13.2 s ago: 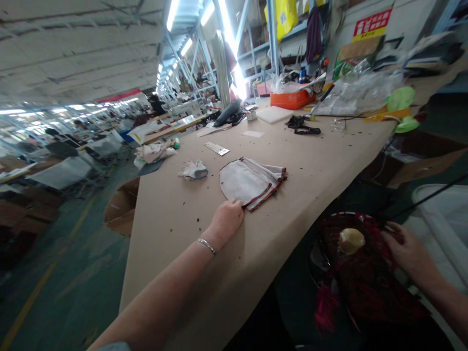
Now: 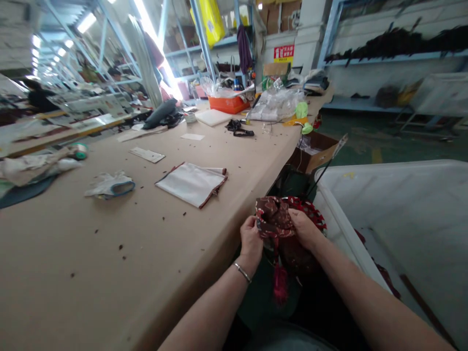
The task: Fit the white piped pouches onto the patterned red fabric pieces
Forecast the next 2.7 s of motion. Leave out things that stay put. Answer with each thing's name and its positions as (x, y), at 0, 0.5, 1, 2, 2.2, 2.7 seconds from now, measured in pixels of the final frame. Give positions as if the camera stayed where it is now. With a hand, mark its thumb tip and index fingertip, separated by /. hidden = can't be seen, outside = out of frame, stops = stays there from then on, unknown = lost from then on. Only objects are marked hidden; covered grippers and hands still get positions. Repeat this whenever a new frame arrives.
red patterned pouch with white lining: (275, 218) (278, 233) (260, 228) (315, 212) (309, 219) (288, 247)
red patterned pouch with white lining: (190, 183) (190, 183) (190, 183) (190, 183) (191, 187) (189, 198)
left hand: (265, 222)/(267, 228) (264, 232)/(263, 223) (243, 227)/(243, 231) (201, 213)/(202, 208) (202, 209)/(203, 213) (196, 224)/(199, 226)

